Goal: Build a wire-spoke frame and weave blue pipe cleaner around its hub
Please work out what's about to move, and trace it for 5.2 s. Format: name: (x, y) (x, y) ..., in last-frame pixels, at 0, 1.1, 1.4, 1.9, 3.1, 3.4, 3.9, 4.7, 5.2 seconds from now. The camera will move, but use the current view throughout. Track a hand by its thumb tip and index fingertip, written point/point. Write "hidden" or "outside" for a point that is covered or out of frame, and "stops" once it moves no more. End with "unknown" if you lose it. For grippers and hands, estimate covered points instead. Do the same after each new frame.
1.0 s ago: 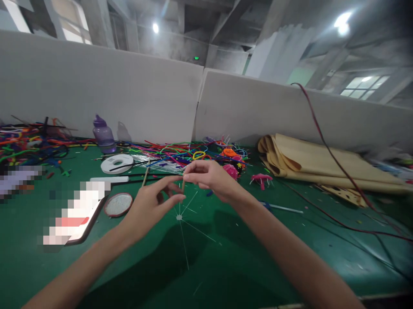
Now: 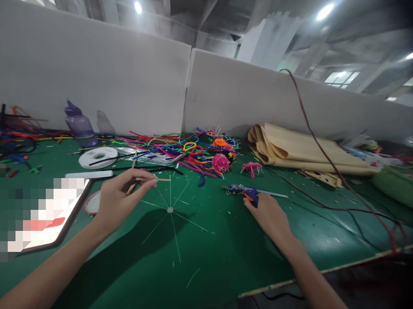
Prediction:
short wooden stick: (159, 180) (166, 186) stops
blue hot glue gun: (249, 194) (211, 175) stops
left hand: (153, 182)/(153, 177) (160, 192)/(160, 190) (161, 192)/(160, 190) (159, 191)/(158, 189) (159, 192)/(161, 190) (160, 192)/(163, 190) (160, 192)/(165, 192) (159, 190)/(163, 190) (160, 188)/(163, 188)
right hand: (246, 198)/(254, 201) (213, 187)/(217, 176) stops

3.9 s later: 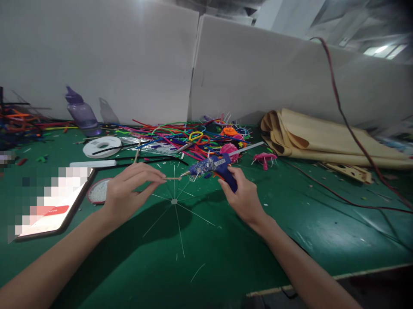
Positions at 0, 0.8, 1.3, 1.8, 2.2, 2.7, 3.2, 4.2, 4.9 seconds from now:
blue hot glue gun: (217, 166) (218, 166) (218, 165) (218, 166) (218, 165) (218, 165) (221, 164) (220, 163) (260, 190)
left hand: (161, 183)/(166, 183) (160, 180)/(165, 181) (161, 178)/(164, 179) (161, 180)/(162, 180) (161, 181)/(162, 180) (160, 178)/(161, 177) (161, 178)/(161, 177) (156, 172)/(155, 170) (158, 175)/(161, 171)
right hand: (221, 180)/(224, 168) (222, 179)/(225, 168) (222, 179)/(224, 168) (222, 179)/(225, 168) (222, 179)/(225, 168) (222, 179)/(226, 168) (221, 179)/(227, 167) (222, 179)/(229, 167) (260, 197)/(264, 193)

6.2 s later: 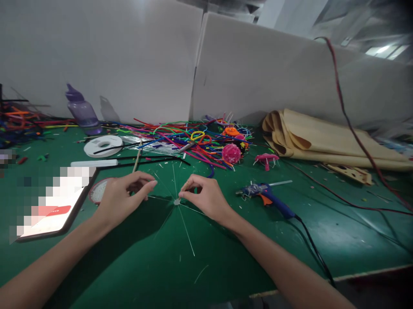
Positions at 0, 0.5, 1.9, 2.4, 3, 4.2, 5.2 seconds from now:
wire-spoke frame: (177, 202) (177, 202) (176, 202) (176, 202) (182, 206) (182, 206) (186, 202)
left hand: (155, 184)/(155, 181) (157, 186)/(157, 184) (164, 193)/(160, 194) (161, 186)/(160, 186) (163, 186)/(160, 175) (162, 187)/(161, 180) (161, 183)/(161, 176)
right hand: (181, 193)/(183, 193) (180, 196)/(182, 197) (177, 200)/(180, 201) (177, 200)/(181, 200) (183, 203)/(187, 204) (184, 201)/(185, 203) (186, 199)/(190, 201)

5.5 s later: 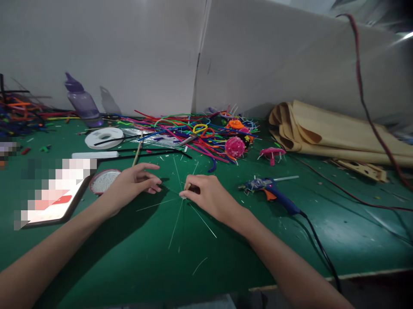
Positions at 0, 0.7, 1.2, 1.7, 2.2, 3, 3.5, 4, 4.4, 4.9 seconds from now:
left hand: (160, 178)/(160, 169) (161, 179)/(160, 170) (160, 179)/(160, 171) (165, 192)/(165, 191) (167, 203)/(168, 204) (168, 196)/(170, 191) (182, 238)/(193, 219) (188, 273)/(203, 230) (189, 268)/(191, 235) (187, 266)/(191, 234)

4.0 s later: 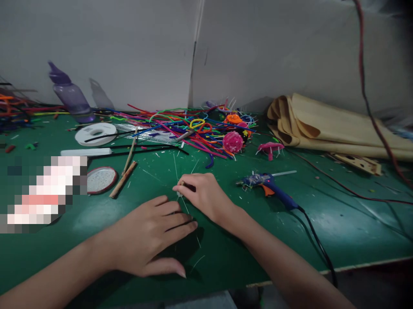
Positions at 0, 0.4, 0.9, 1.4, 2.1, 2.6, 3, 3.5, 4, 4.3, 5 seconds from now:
short wooden stick: (181, 184) (182, 184) (182, 184) (182, 182) hidden hidden (181, 186) (183, 172) (181, 175) (179, 176) (189, 186)
wire-spoke frame: (179, 193) (180, 194) (180, 194) (178, 191) (178, 193) (178, 192) (179, 193) (171, 174) (171, 176) (168, 176) (187, 194)
left hand: (184, 274)/(200, 228) (185, 269)/(188, 233) (183, 267)/(188, 232) (115, 172)/(136, 168) (128, 156)/(143, 161) (131, 164)/(145, 167) (133, 162)/(148, 165) (167, 172)/(174, 173) (167, 177)/(171, 175) (166, 179)/(168, 177) (147, 159)/(154, 162)
right hand: (174, 187)/(178, 193) (175, 187)/(180, 193) (175, 188)/(179, 193) (180, 181)/(178, 185) (175, 181)/(183, 181) (177, 179)/(183, 181) (181, 180)/(188, 182) (190, 171)/(196, 181) (186, 175)/(192, 186) (184, 175)/(189, 186) (187, 177)/(197, 186)

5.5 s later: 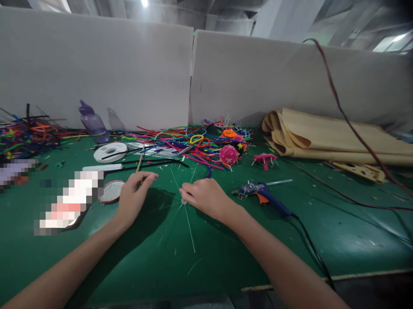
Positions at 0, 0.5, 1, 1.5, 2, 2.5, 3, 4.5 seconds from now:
short wooden stick: (187, 194) (187, 194) (187, 194) (185, 192) (183, 190) (182, 189) (184, 186) (179, 191)
wire-spoke frame: (184, 201) (183, 201) (184, 201) (182, 201) (183, 193) (179, 194) (180, 190) (178, 196)
left hand: (156, 178)/(159, 178) (169, 196)/(175, 193) (142, 181)/(159, 176) outside (193, 230)/(200, 230) (152, 173)/(161, 173) unknown
right hand: (182, 189)/(189, 195) (183, 192)/(190, 196) (187, 185)/(198, 196) (182, 192)/(188, 193) (185, 191)/(188, 194) (182, 190)/(182, 192) (186, 182)/(183, 187) (181, 195)/(176, 193)

